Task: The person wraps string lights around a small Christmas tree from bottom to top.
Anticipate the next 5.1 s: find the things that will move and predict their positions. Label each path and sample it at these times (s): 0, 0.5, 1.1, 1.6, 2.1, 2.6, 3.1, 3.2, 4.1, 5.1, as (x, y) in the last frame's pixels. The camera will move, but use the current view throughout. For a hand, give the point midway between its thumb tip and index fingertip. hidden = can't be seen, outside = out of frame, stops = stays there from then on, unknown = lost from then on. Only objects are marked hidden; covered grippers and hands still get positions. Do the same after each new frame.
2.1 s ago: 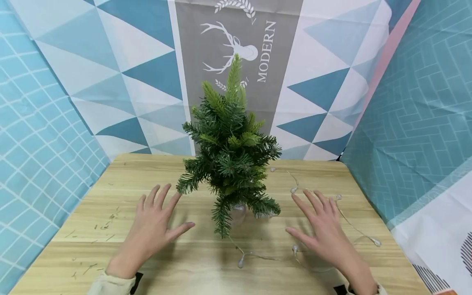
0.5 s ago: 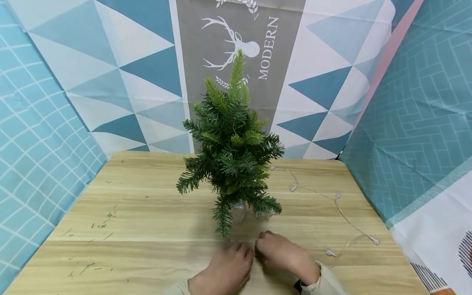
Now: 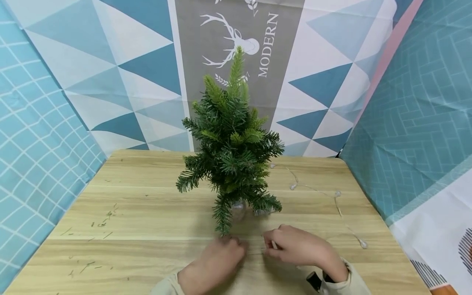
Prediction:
string lights with clear bulbs: (310, 229) (299, 231) (289, 234) (284, 243) (286, 218) (290, 198) (292, 195) (292, 193) (286, 186) (297, 158)
left hand: (233, 257) (235, 256) (261, 263) (231, 272) (209, 230) (214, 208) (220, 203) (221, 203) (225, 212) (204, 217)
right hand: (264, 257) (286, 248) (268, 256) (271, 259) (301, 223) (323, 190) (331, 181) (333, 177) (309, 167) (328, 119)

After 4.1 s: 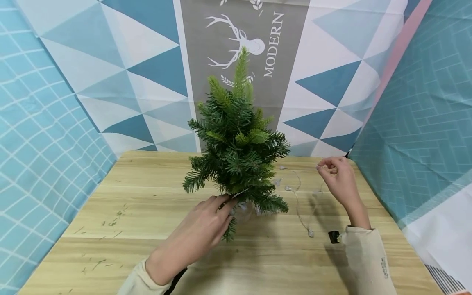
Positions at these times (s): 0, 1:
string lights with clear bulbs: (291, 187) (304, 159)
left hand: (231, 212) (210, 217)
right hand: (316, 167) (336, 118)

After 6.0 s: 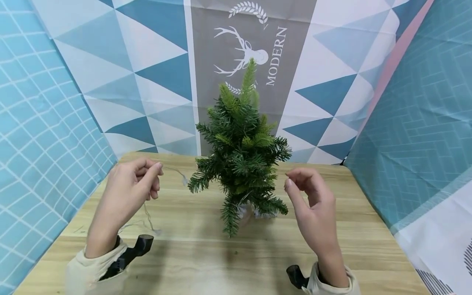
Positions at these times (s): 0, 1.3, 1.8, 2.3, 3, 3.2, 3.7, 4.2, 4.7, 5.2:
string lights with clear bulbs: (181, 178) (227, 201) (239, 206) (230, 207) (254, 200) (246, 208) (275, 194) (286, 186) (290, 177) (278, 182)
left hand: (156, 170) (223, 195) (218, 191) (179, 173) (200, 191) (189, 187) (230, 198) (229, 192) (225, 186) (224, 186)
right hand: (284, 181) (214, 212) (239, 211) (234, 213) (279, 212) (262, 218) (317, 198) (338, 185) (342, 170) (310, 178)

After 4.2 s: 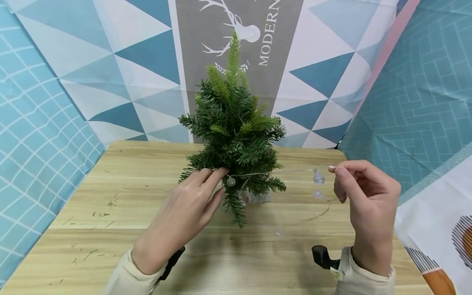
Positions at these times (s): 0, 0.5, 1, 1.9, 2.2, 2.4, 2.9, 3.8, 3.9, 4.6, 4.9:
string lights with clear bulbs: (280, 175) (284, 165) (272, 170) (281, 154) (282, 156) (275, 160) (272, 162) (281, 150) (282, 144) (272, 122) (265, 115)
left hand: (221, 182) (217, 176) (215, 176) (213, 175) (214, 181) (215, 184) (218, 182) (148, 150) (146, 138) (176, 85) (190, 61)
right hand: (334, 172) (339, 157) (304, 165) (347, 98) (319, 113) (304, 130) (306, 123) (300, 90) (300, 84) (281, 44) (260, 31)

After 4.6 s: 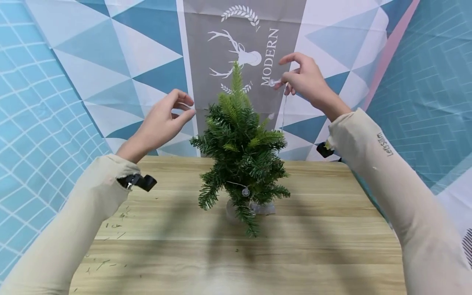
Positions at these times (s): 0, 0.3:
left hand: (187, 104) (199, 84)
right hand: (278, 67) (260, 57)

